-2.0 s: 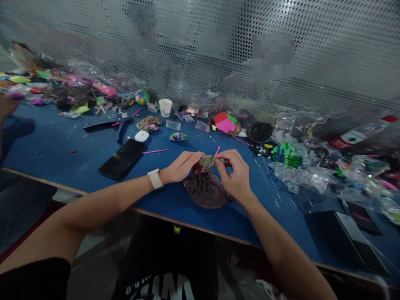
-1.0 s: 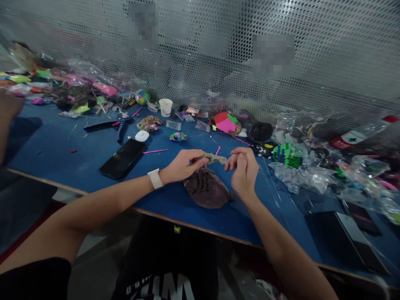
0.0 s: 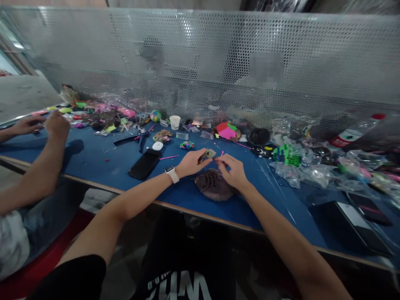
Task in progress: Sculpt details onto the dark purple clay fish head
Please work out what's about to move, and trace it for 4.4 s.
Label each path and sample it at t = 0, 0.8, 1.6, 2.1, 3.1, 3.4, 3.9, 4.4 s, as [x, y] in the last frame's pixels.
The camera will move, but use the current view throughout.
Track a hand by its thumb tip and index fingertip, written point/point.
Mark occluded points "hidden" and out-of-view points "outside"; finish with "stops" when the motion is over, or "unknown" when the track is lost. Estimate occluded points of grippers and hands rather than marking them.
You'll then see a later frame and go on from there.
small olive-green clay lump: [210, 155] hidden [215, 151] [213, 151] [217, 151] [219, 151] [213, 150] [216, 152]
left hand: [214, 160]/[207, 160] [208, 150]/[217, 143] [211, 156]/[214, 148] [209, 154]/[215, 141] [212, 153]/[218, 141] [215, 154]/[217, 149] [210, 150]/[213, 150] [215, 155]/[213, 154]
right hand: [219, 163]/[214, 163] [214, 147]/[211, 149] [214, 155]/[214, 147] [215, 153]/[215, 148] [217, 153]/[217, 153] [224, 152]/[225, 153] [214, 155]/[212, 146] [213, 155]/[214, 152]

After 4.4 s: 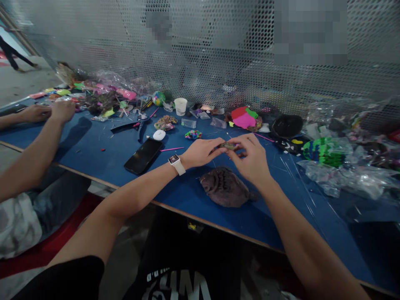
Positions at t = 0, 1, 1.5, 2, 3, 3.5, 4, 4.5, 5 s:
left hand: [227, 150]/[224, 147] [221, 149]/[223, 146] [226, 150]/[228, 145] [223, 147]/[232, 145] [232, 149]/[223, 154] [226, 147]/[233, 145] [230, 151]/[227, 144] [225, 147]/[226, 149] [227, 148]/[230, 143]
right hand: [224, 149]/[226, 146] [228, 150]/[228, 144] [229, 146]/[230, 143] [239, 143]/[236, 141] [224, 153]/[226, 143] [232, 145]/[231, 145] [230, 145]/[226, 143] [227, 146]/[226, 143] [237, 142]/[235, 142]

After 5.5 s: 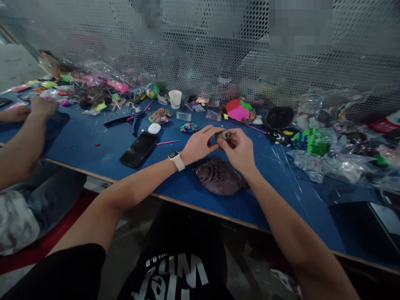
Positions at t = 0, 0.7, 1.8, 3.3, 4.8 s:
small olive-green clay lump: [225, 135] [225, 135] [216, 139] hidden hidden
left hand: [217, 143]/[223, 132] [219, 139]/[219, 139] [226, 141]/[220, 143] unknown
right hand: [216, 138]/[223, 136] [230, 128]/[230, 133] [216, 143]/[226, 141] [213, 145]/[214, 147] [268, 116]/[259, 131]

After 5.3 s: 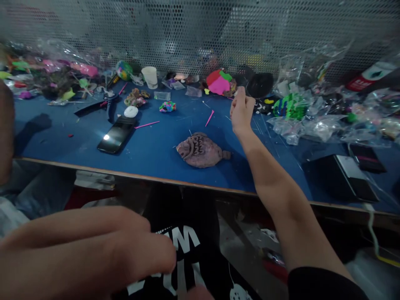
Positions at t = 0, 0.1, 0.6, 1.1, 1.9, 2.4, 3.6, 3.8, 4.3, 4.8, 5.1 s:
small olive-green clay lump: hidden hidden hidden hidden [207, 110] hidden [216, 105] [212, 101] [204, 109] [207, 109] [209, 104]
right hand: [241, 87]/[226, 101] [241, 88]/[225, 99] [221, 103]/[232, 91] [204, 121]/[206, 97] [196, 112]/[201, 115] [199, 109]/[206, 120] [228, 89]/[230, 109] [231, 84]/[230, 99] [197, 117]/[201, 108] [200, 115]/[204, 108] [210, 107]/[212, 106]

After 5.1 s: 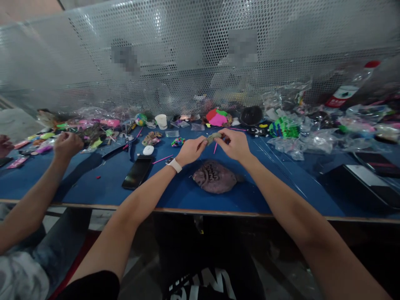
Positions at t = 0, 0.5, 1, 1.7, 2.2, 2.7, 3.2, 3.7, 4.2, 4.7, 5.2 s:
left hand: [207, 141]/[204, 148] [206, 140]/[204, 147] [213, 143]/[208, 149] [207, 141]/[205, 150] [207, 145]/[207, 143] [211, 143]/[212, 147] [208, 142]/[207, 149] [211, 141]/[207, 146] [211, 144]/[208, 142] [206, 143]/[206, 141] [211, 144]/[212, 142]
right hand: [215, 140]/[216, 139] [221, 135]/[224, 133] [208, 149]/[212, 148] [221, 133]/[220, 135] [219, 136]/[221, 136] [213, 142]/[214, 142] [226, 132]/[227, 131] [210, 146]/[208, 144] [213, 139]/[216, 141] [217, 138]/[219, 135] [210, 144]/[209, 139]

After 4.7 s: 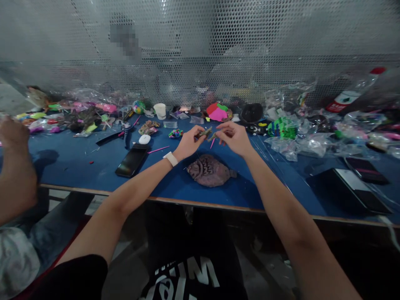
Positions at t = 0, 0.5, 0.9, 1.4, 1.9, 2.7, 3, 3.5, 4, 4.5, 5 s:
small olive-green clay lump: [207, 133] [209, 133] [210, 132] [208, 133] [207, 131] [209, 132] [206, 134] [203, 136] [200, 138] [202, 138] [202, 141]
left hand: [205, 136]/[205, 133] [210, 137]/[210, 135] [208, 136]/[212, 135] [205, 133]/[207, 134] [207, 133]/[210, 129] [206, 129]/[207, 134] [204, 128]/[210, 128] [197, 122]/[196, 132] [197, 124]/[206, 137] [210, 137]/[204, 141] [204, 145]/[208, 124]
right hand: [216, 131]/[218, 128] [209, 136]/[208, 132] [213, 133]/[215, 132] [210, 135]/[209, 132] [211, 134]/[208, 132] [213, 133]/[211, 134] [206, 138]/[203, 135] [209, 135]/[209, 135] [203, 140]/[200, 133] [217, 126]/[218, 129] [204, 142]/[202, 138]

